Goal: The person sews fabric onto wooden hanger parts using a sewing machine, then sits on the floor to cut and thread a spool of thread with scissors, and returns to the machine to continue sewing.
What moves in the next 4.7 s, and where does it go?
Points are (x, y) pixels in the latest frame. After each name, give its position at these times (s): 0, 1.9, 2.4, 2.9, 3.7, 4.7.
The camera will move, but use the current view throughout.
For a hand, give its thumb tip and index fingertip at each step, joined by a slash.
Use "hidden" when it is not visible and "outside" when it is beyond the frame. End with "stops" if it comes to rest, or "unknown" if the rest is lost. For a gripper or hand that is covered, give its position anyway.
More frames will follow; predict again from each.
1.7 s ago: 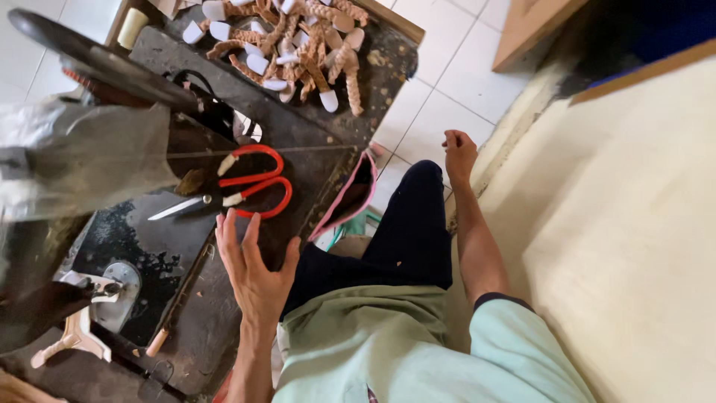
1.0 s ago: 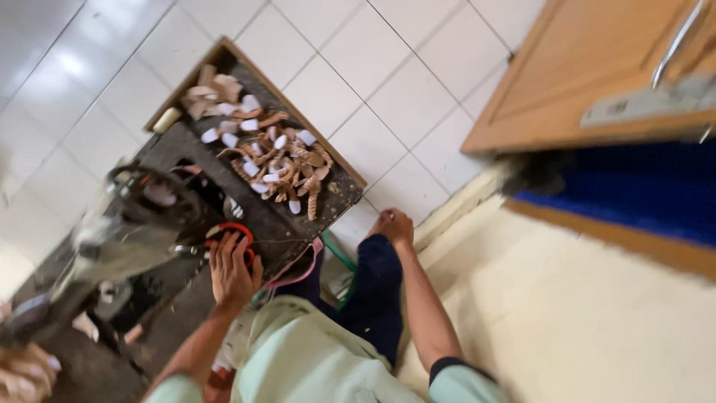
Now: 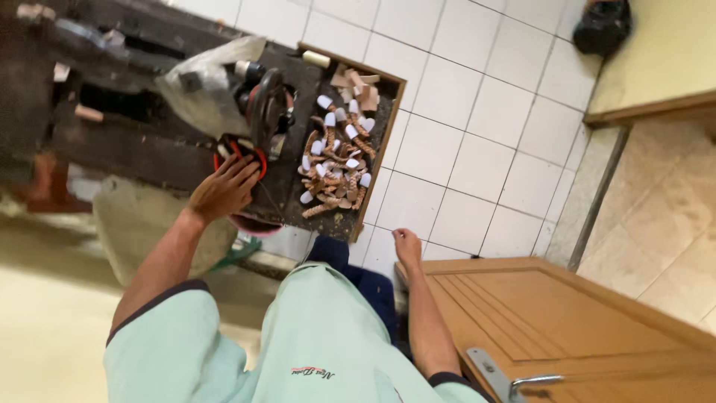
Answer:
red-handled scissors: (237, 154) hidden (284, 230) (377, 199) (395, 214) (413, 219)
pink thread spool: hidden (312, 204) (312, 204) (321, 202) (377, 203) (402, 209)
right hand: (389, 221)/(391, 223) (317, 178)/(317, 176) (325, 219)/(322, 214) (370, 202)/(375, 196) (385, 214)/(391, 208) (401, 222)/(412, 214)

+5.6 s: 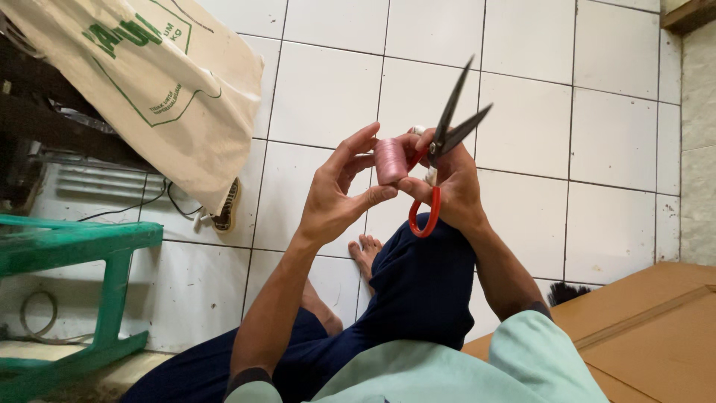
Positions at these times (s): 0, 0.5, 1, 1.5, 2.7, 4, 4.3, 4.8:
red-handled scissors: (434, 154) (438, 172) (451, 189) (418, 151) (431, 144) (212, 242) (244, 221) (284, 207)
pink thread spool: (390, 161) (389, 165) (390, 179) (387, 168) (399, 144) hidden (215, 241) (215, 241)
left hand: (398, 196)/(377, 125) (388, 190)/(368, 120) (382, 201)/(377, 154) (395, 200)/(378, 125) (371, 199)/(375, 193) (140, 251)/(143, 257) (142, 257)/(145, 265) (135, 257)/(141, 263)
right hand: (401, 187)/(417, 151) (399, 194)/(429, 161) (413, 215)/(441, 171) (396, 170)/(402, 158) (403, 151)/(421, 143) (222, 241)/(213, 221) (257, 218)/(250, 200) (239, 220)/(235, 208)

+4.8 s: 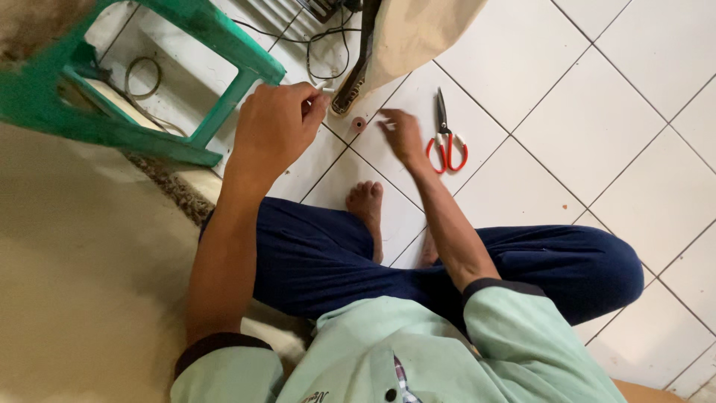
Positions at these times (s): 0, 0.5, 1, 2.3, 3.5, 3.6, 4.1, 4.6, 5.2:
pink thread spool: (359, 124) (357, 126) (355, 127) (418, 143) (423, 187) (421, 186) (384, 119) (358, 126) (356, 124)
left hand: (326, 95)/(319, 103) (326, 93)/(315, 103) (327, 91)/(318, 100) (398, 178)/(389, 147) (413, 210)/(378, 192) (415, 210)/(382, 188) (326, 96)/(323, 117) (320, 87)/(317, 124) (327, 90)/(326, 113)
right hand: (376, 117)/(378, 103) (352, 118)/(350, 120) (335, 128)/(338, 106) (417, 172)/(436, 114) (417, 208)/(484, 177) (413, 207)/(478, 178) (397, 108)/(383, 113) (358, 108)/(362, 105) (361, 128)/(370, 101)

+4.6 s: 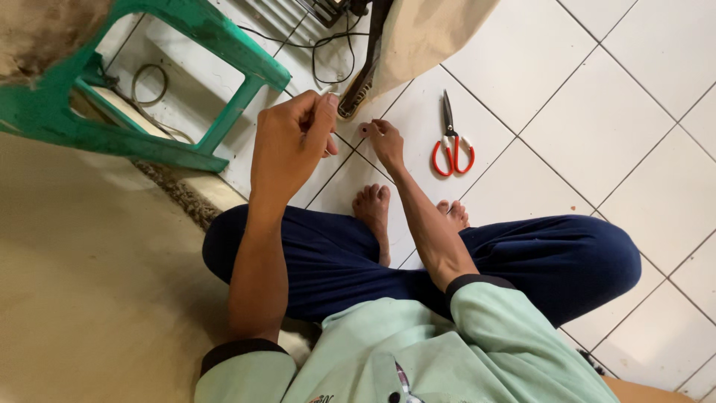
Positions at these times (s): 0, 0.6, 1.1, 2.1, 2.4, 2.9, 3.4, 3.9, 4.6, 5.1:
small white tube: (340, 100) (340, 100) (340, 100) (340, 100) (362, 98) (411, 95) (486, 90) (579, 145) (583, 171) (582, 158)
left hand: (334, 97)/(330, 132) (342, 100)/(340, 122) (367, 89)/(342, 92) (348, 42)/(342, 61) (337, 80)/(346, 70) (335, 58)/(328, 51) (466, 92)/(478, 73) (550, 141)/(560, 123) (556, 161)/(568, 155) (552, 146)/(567, 150)
right hand: (366, 113)/(369, 109) (369, 133)/(377, 106) (390, 90)/(380, 89) (420, 107)/(419, 100) (483, 131)/(481, 125) (493, 116)/(487, 109) (602, 131)/(593, 121) (678, 199)/(667, 182) (702, 189)/(695, 174) (688, 187)/(682, 172)

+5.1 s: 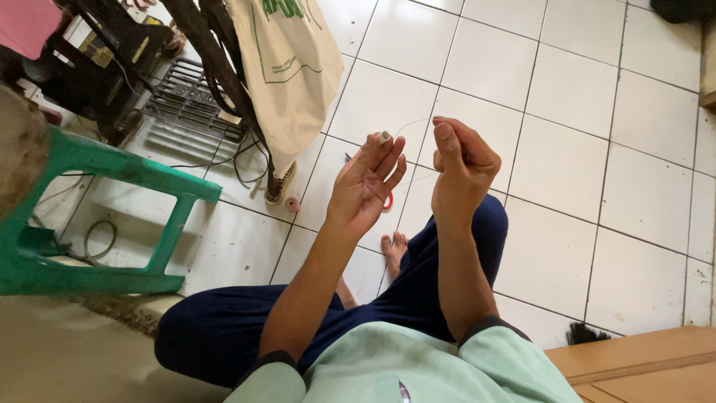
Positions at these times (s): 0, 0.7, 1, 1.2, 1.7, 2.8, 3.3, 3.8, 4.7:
small white tube: (384, 138) (386, 146) (385, 145) (386, 144) (365, 145) hidden hidden hidden hidden
left hand: (368, 140)/(382, 139) (371, 147)/(384, 148) (370, 148)/(384, 147) (369, 149)/(383, 148) (366, 153)/(354, 133) (260, 150)/(260, 151) (113, 126)/(135, 127) (65, 97)/(69, 82) (251, 192)/(258, 192)
right hand: (443, 127)/(439, 121) (445, 126)/(439, 120) (443, 127)/(437, 122) (436, 130)/(432, 125) (384, 157)/(392, 134) (292, 204)/(291, 200) (332, 197)/(328, 190) (305, 115)/(303, 104) (244, 182)/(234, 172)

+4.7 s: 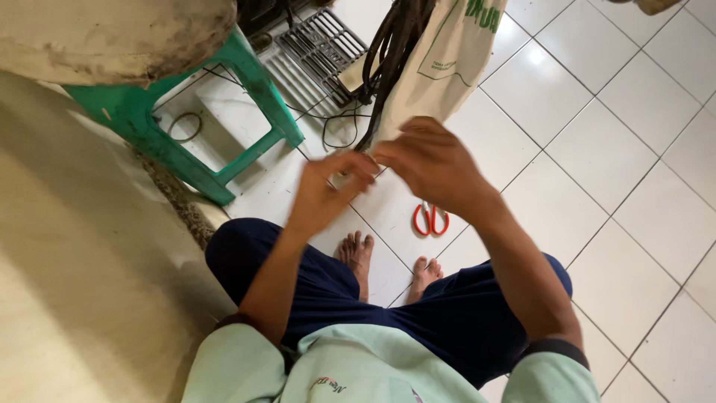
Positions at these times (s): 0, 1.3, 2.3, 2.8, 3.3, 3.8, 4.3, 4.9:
left hand: (364, 172)/(368, 175) (409, 165)/(408, 157) (501, 146)/(510, 135) (486, 180)/(486, 154) (509, 173)/(516, 148) (545, 148)/(556, 131) (544, 137)/(551, 124) (541, 140)/(553, 128)
right hand: (373, 163)/(372, 152) (660, 136)/(630, 133) (523, 150)/(514, 145) (552, 144)/(536, 146) (533, 153)/(518, 152) (540, 169)/(530, 167) (537, 169)/(526, 168) (545, 167)/(533, 163)

